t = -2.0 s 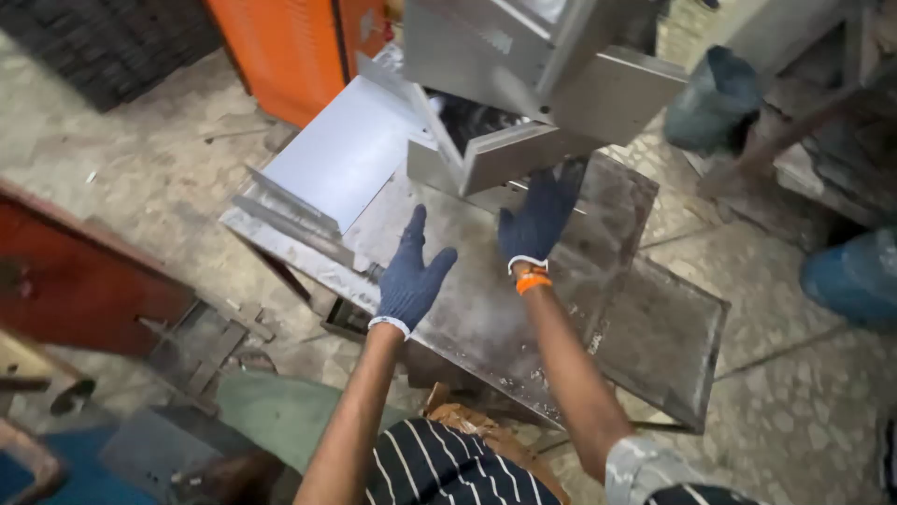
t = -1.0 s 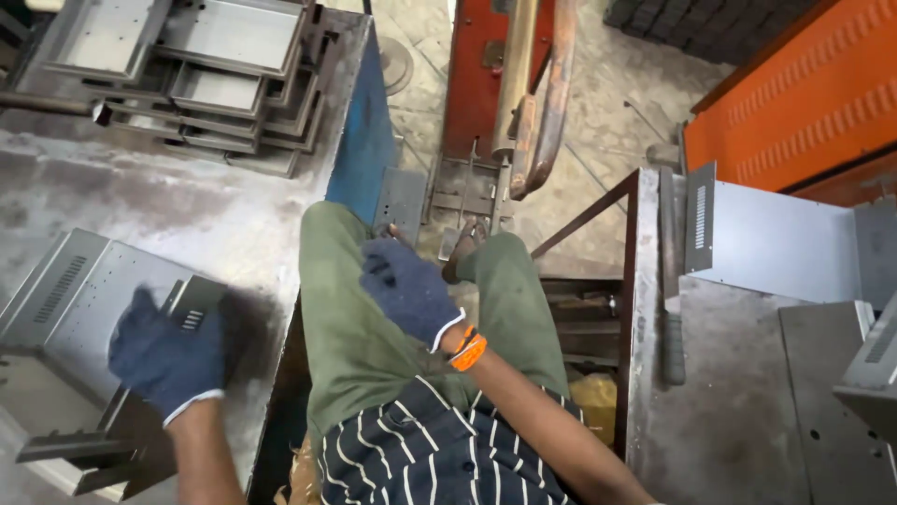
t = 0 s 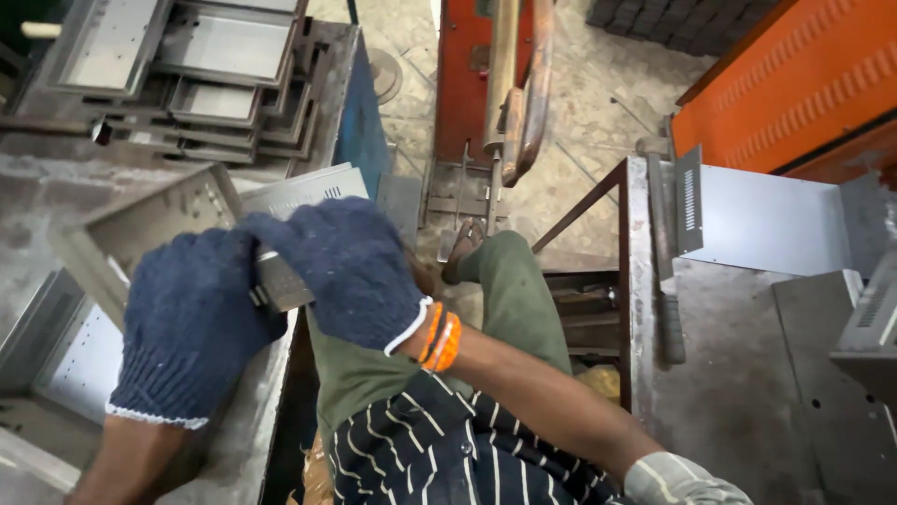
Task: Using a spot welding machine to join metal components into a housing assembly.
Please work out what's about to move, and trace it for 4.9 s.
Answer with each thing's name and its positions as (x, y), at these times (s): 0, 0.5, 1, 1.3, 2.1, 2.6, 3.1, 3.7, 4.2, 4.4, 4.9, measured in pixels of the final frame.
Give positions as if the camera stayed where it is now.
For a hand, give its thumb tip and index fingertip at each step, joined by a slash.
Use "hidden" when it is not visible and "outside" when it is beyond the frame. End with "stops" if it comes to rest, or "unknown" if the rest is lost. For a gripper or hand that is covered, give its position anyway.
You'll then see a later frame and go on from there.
U-shaped steel housing with embossed rings and vented ends: (210, 245) (341, 42) (823, 119) (671, 169) (561, 125) (558, 121) (568, 119) (575, 113) (563, 112) (551, 110) (544, 111)
narrow flanged steel panel with punched holes: (109, 38) (109, 38) (109, 38) (109, 38) (109, 38) (109, 38) outside outside (390, 129) (394, 170) (372, 162)
left hand: (281, 300)/(247, 260) (290, 230)/(258, 214) (694, 276)/(690, 255) (605, 271)/(607, 263) (482, 217)/(493, 218) (234, 104)/(178, 51) (230, 104)/(214, 100) (363, 149)/(335, 78) (348, 217)/(358, 182) (362, 221)/(376, 198) (367, 219)/(385, 214)
right hand: (301, 275)/(245, 216) (394, 232)/(509, 137) (732, 284)/(665, 229) (632, 278)/(597, 248) (520, 242)/(523, 228) (524, 237)/(515, 224) (531, 239)/(519, 226) (545, 225)/(553, 208) (541, 224)/(546, 202) (538, 226)/(540, 207) (538, 222)/(530, 198)

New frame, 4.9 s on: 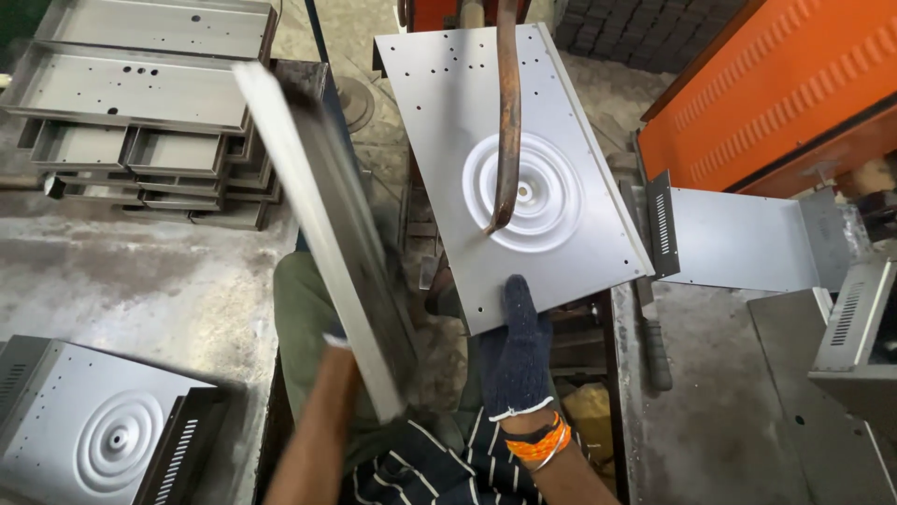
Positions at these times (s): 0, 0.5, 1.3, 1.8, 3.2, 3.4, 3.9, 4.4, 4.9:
U-shaped steel housing with embossed rings and vented ends: (510, 171) (513, 166) (506, 161) (502, 168) (531, 167) (552, 136) (563, 117) (564, 123) (521, 159)
narrow flanged steel panel with punched holes: (336, 238) (370, 246) (400, 201) (403, 202) (433, 173) (454, 143) (467, 124) (470, 120) (439, 192)
left hand: (341, 268)/(360, 260) (377, 261)/(395, 267) (374, 186)/(407, 183) (401, 220)/(419, 209) (459, 214)/(433, 151) (473, 172)/(443, 116) (483, 152)/(455, 105) (484, 159)/(456, 115) (480, 230)/(428, 190)
right hand: (512, 284)/(503, 255) (519, 288)/(525, 265) (515, 287)/(522, 266) (517, 286)/(529, 263) (620, 222)/(609, 199) (642, 202)/(627, 176) (636, 225)/(621, 205) (653, 161)/(632, 144) (654, 164)/(631, 150)

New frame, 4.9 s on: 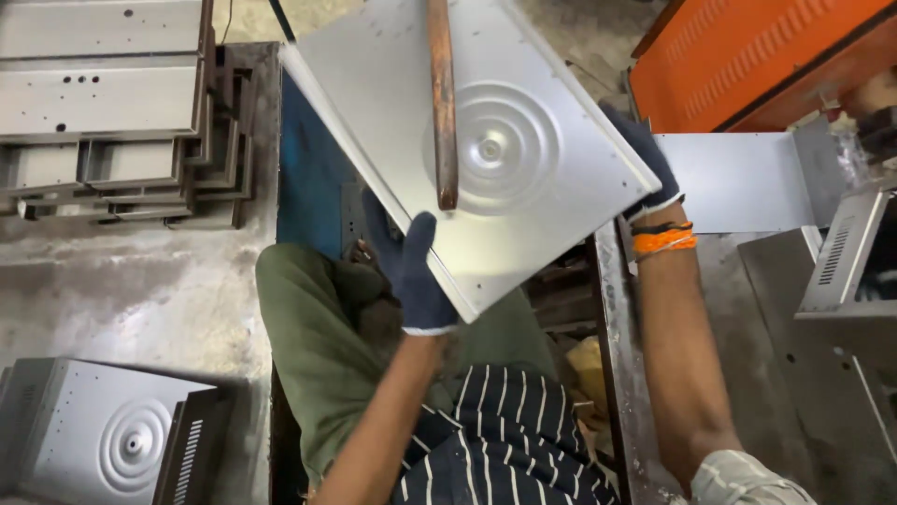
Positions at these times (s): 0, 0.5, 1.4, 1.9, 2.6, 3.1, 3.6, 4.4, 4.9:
U-shaped steel housing with embossed rings and vented ends: (469, 137) (395, 151) (536, 148) (549, 140) (550, 131) (560, 124) (583, 130) (507, 137) (464, 148)
narrow flanged steel panel with punched holes: (374, 189) (363, 253) (537, 261) (553, 249) (556, 235) (572, 231) (593, 233) (512, 248) (472, 257)
left hand: (427, 221)/(373, 184) (446, 238)/(338, 255) (395, 203)/(375, 154) (414, 201)/(387, 153) (457, 251)/(394, 156) (496, 251)/(409, 157) (498, 253)/(428, 199) (425, 262)/(357, 174) (374, 285)/(308, 197)
right hand: (613, 123)/(589, 110) (528, 208)/(518, 197) (669, 215)/(676, 191) (672, 204)/(691, 175) (680, 176)/(700, 148) (693, 166)/(696, 140) (721, 158)/(716, 140) (642, 189)/(652, 157) (612, 163)/(588, 144)

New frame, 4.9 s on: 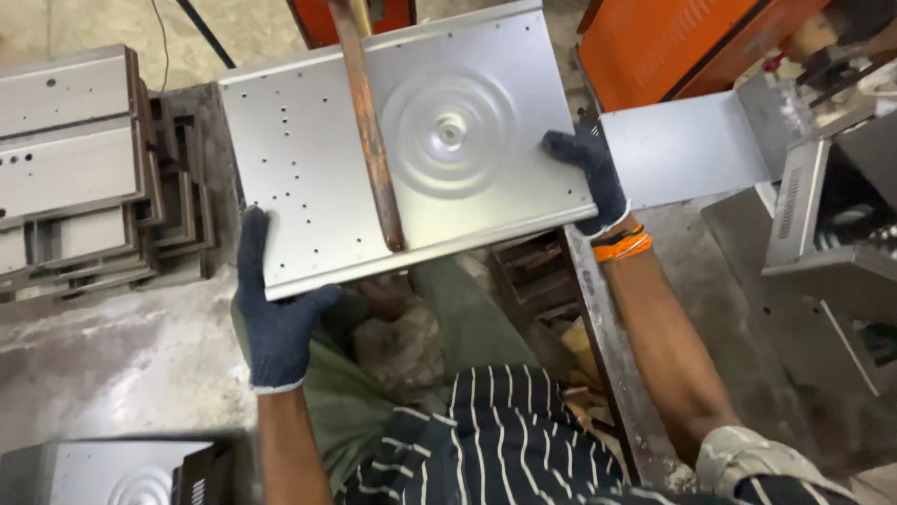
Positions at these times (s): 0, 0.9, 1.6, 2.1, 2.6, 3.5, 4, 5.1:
U-shaped steel housing with embossed rings and vented ends: (406, 147) (335, 159) (318, 163) (310, 173) (289, 171) (283, 161) (262, 185) (434, 178)
narrow flanged steel panel with punched holes: (432, 254) (359, 271) (346, 273) (347, 283) (324, 281) (310, 270) (292, 292) (455, 211)
left hand: (338, 296)/(256, 218) (267, 303)/(196, 246) (165, 281)/(132, 235) (186, 278)/(164, 242) (158, 280)/(129, 225) (136, 265)/(117, 217) (116, 293)/(99, 241) (330, 215)/(297, 186)
right hand: (556, 142)/(532, 126) (486, 158)/(458, 132) (468, 161)/(439, 133) (465, 161)/(445, 142) (442, 153)/(418, 146) (424, 154)/(405, 139) (415, 177)/(397, 162) (504, 189)/(476, 197)

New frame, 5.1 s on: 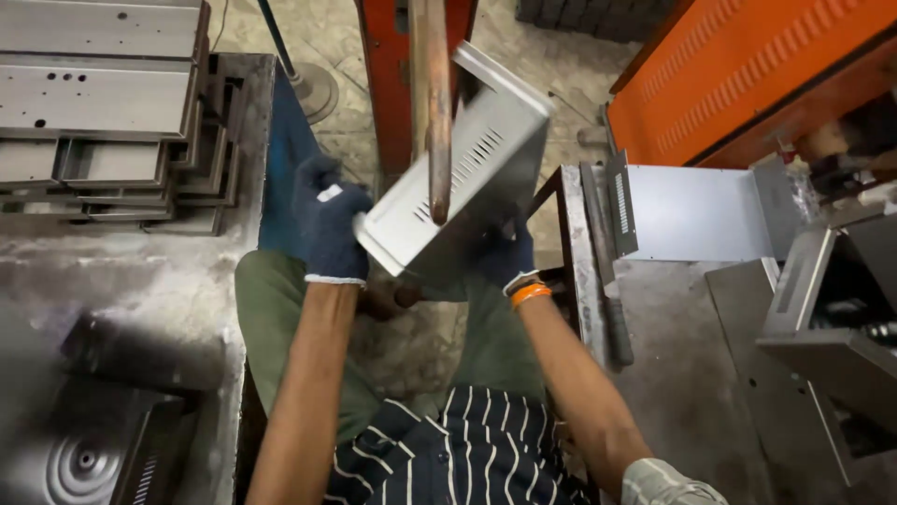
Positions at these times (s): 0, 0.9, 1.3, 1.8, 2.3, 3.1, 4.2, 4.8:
U-shaped steel housing with embossed rings and vented ends: (462, 182) (467, 210) (488, 206) (503, 215) (501, 211) (489, 181) (494, 182) (499, 200)
narrow flanged steel panel with punched holes: (476, 217) (488, 254) hidden hidden hidden (486, 230) (486, 237) hidden
left hand: (361, 197)/(335, 163) (381, 172)/(358, 133) (386, 139)/(381, 124) (399, 155)/(397, 144) (399, 157)/(398, 143) (385, 119)/(379, 105) (390, 138)/(380, 125) (388, 164)/(379, 150)
right hand: (524, 207)/(496, 210) (445, 189)/(452, 188) (444, 171)/(476, 197) (450, 178)/(492, 207) (450, 176)/(487, 205) (439, 139)/(471, 162) (442, 159)/(479, 187) (441, 180)/(479, 208)

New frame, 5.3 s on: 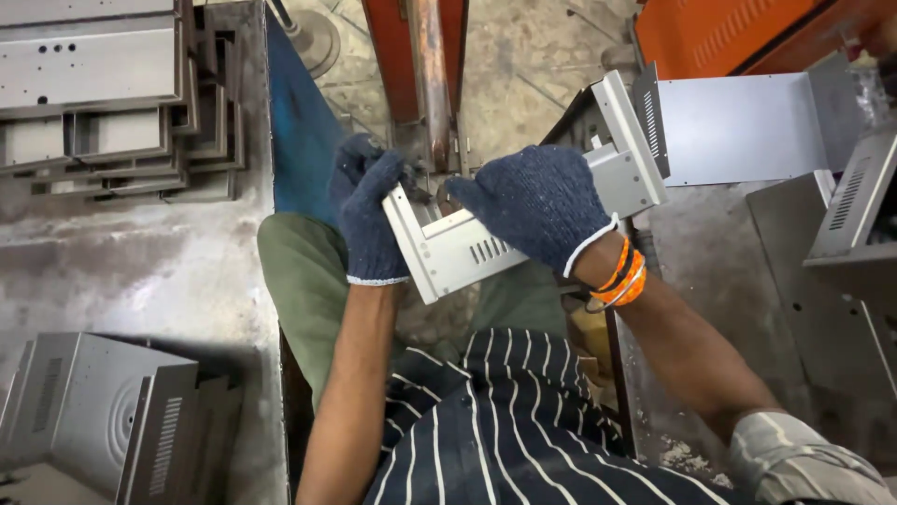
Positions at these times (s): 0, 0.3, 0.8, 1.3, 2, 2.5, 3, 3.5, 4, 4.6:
U-shaped steel housing with embossed rings and vented ends: (521, 203) (524, 227) (452, 256) (426, 224) (386, 174) (361, 131) (361, 129) (360, 133) stops
narrow flanged steel panel with punched holes: hidden hidden (422, 247) (458, 226) (368, 222) hidden hidden hidden hidden hidden
left hand: (392, 164)/(376, 154) (348, 173)/(363, 140) (240, 260)/(279, 224) (281, 236)/(306, 246) (441, 126)/(403, 168) (428, 74)/(392, 101) (428, 68)/(393, 99) (425, 71)/(394, 106) stops
right hand: (459, 193)/(503, 207) (470, 206)/(494, 223) (589, 209)/(569, 189) (603, 191)/(588, 218) (551, 141)/(532, 115) (489, 92)/(484, 81) (486, 98)/(486, 74) (487, 83)/(477, 80) (483, 92)/(480, 80) (485, 96)/(484, 78)

